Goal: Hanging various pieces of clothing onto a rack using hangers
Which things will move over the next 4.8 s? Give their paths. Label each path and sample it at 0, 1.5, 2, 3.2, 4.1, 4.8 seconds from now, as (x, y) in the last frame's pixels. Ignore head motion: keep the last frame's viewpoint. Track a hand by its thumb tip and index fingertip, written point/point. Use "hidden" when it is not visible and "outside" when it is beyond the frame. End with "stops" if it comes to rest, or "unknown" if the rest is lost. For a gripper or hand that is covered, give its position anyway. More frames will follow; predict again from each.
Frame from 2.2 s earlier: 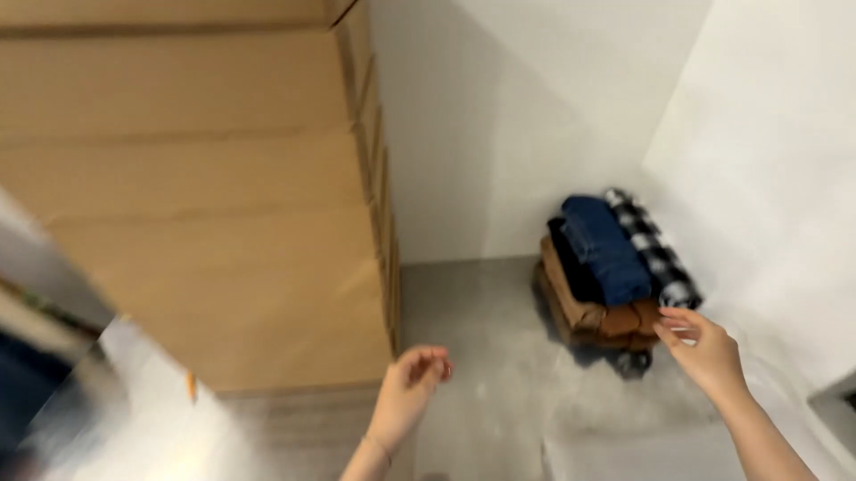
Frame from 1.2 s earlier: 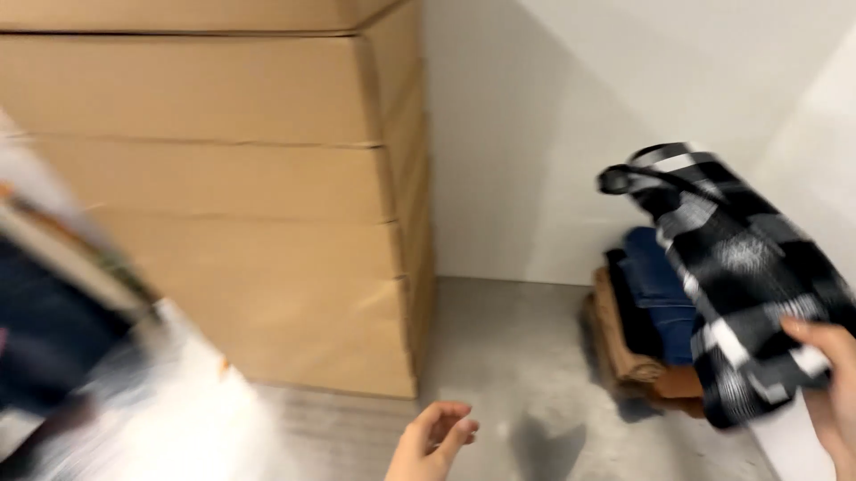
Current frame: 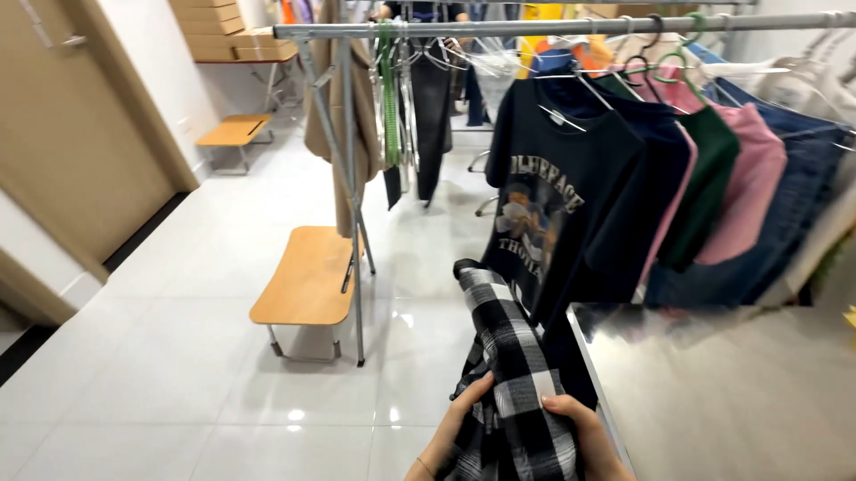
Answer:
black and white plaid pants: (512, 374) (430, 432) (420, 391) (465, 270) (478, 237) (416, 265)
left hand: (496, 369)/(522, 368) outside (422, 360)/(421, 345) (417, 301)/(412, 305) (439, 276)/(440, 273) (369, 239)/(378, 240)
right hand: (544, 397)/(511, 399) (479, 336)/(482, 325) (443, 371)/(451, 352) (488, 198)/(490, 178) (487, 178)/(489, 168) (463, 178)/(456, 185)

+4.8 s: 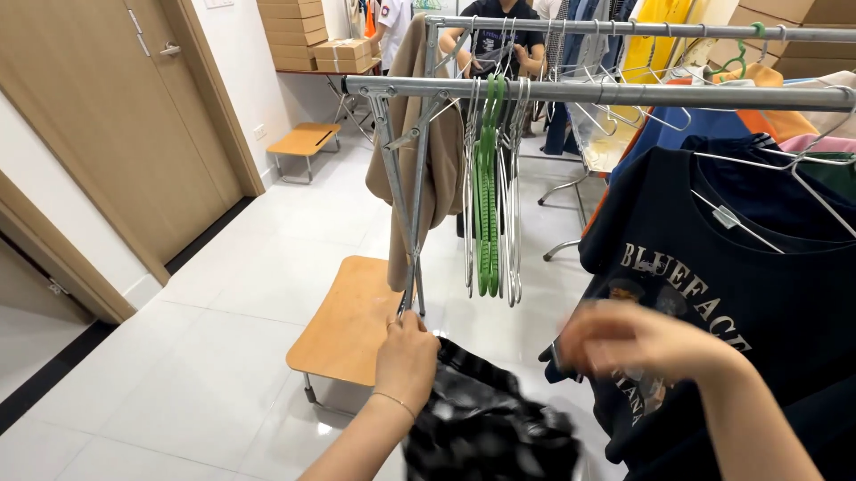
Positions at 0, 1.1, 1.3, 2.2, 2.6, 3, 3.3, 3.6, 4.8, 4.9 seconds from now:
black and white plaid pants: (484, 428) (455, 383) (473, 432) outside outside (592, 458) (667, 327) (705, 275) (709, 362) (709, 362)
silver wire hanger: hidden (622, 430) (572, 453) (549, 448) (547, 432) (669, 416) (728, 233) (761, 146) (816, 245) (816, 245)
left hand: (421, 351)/(432, 353) (429, 340)/(450, 293) (488, 378)/(524, 333) (446, 395)/(423, 398) (445, 407)/(426, 409) (505, 349)/(507, 338) (562, 329)/(529, 286) (588, 304)/(563, 261) outside outside
right hand: (588, 351)/(569, 344) outside/(660, 453) outside outside outside outside (855, 371)/(831, 325) (835, 254)/(832, 231) unknown

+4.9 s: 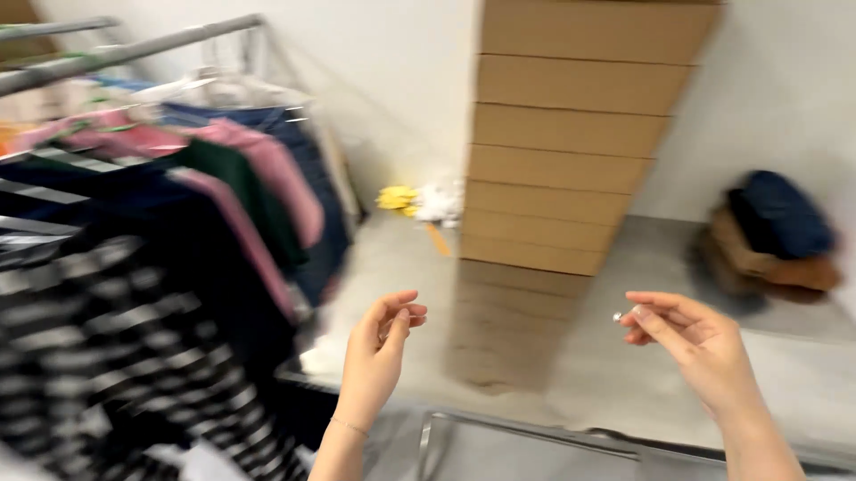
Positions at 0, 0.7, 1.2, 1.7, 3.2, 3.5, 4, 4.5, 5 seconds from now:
blue jeans: (786, 211) (786, 211) (786, 211) (782, 206) outside outside outside outside outside
left hand: (403, 313)/(418, 300) (663, 272)/(665, 268) (677, 239)/(675, 236) (657, 226)/(658, 225) outside outside outside outside outside
right hand: (642, 315)/(629, 301) (851, 306)/(842, 296) (824, 248)/outside (777, 228)/(812, 209) outside outside outside outside outside

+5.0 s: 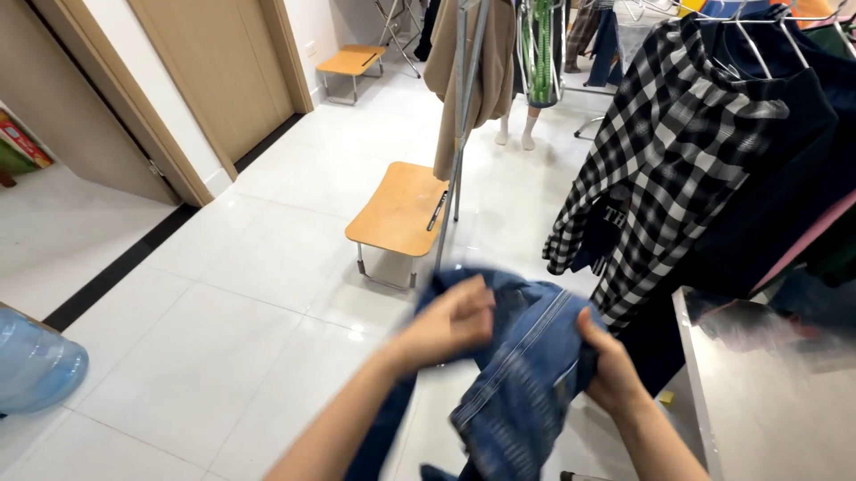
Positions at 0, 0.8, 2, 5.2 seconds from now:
blue jeans: (515, 367) (487, 376) (539, 254) (391, 184)
left hand: (489, 326)/(482, 298) (493, 288)/(488, 290) (427, 254)/(421, 254) (398, 149)/(387, 124)
right hand: (579, 312)/(552, 314) (543, 362)/(577, 306) (624, 163)/(613, 183) unknown

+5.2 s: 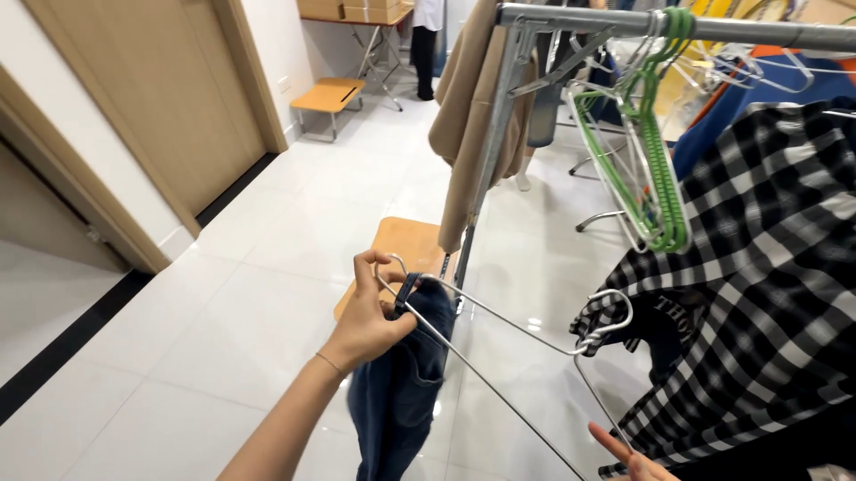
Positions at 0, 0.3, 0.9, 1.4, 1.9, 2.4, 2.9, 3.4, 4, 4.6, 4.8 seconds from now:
blue jeans: (401, 374) (418, 393) (328, 433) (315, 414) (327, 396) (344, 421) (446, 402) (489, 397) outside (739, 329) (719, 294)
silver wire hanger: (535, 374) (529, 355) (379, 351) (351, 338) (298, 321) (288, 331) (410, 337) (479, 352) (714, 444) outside (853, 141)
left hand: (408, 313)/(390, 272) (376, 281)/(397, 283) (120, 370)/(158, 359) (67, 362)/(91, 378) (47, 316)/(66, 330) outside/(68, 356) (264, 418)/(276, 406) (406, 411)/(374, 440) (613, 340)/(591, 332) (705, 311)/(679, 253) (713, 307)/(683, 248)

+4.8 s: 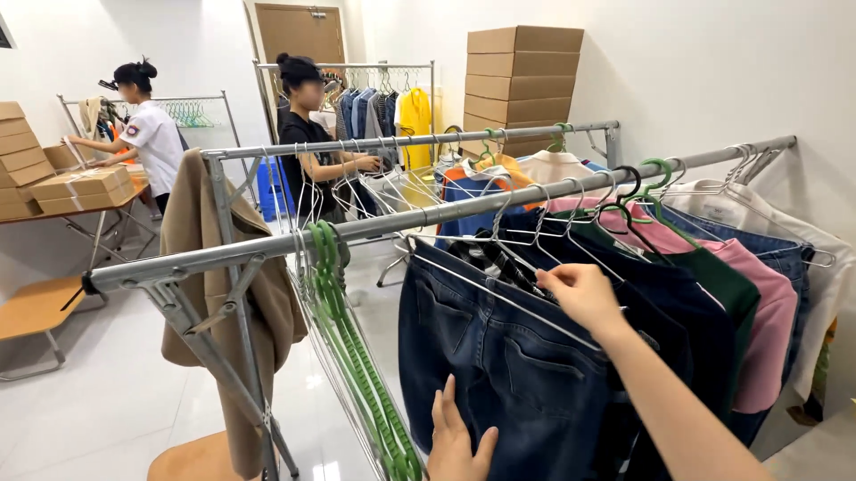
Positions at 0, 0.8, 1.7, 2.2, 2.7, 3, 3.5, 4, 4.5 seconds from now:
blue jeans: (508, 374) (487, 410) stops
left hand: (495, 427)/(450, 378) outside unknown
right hand: (539, 273)/(538, 287) outside unknown

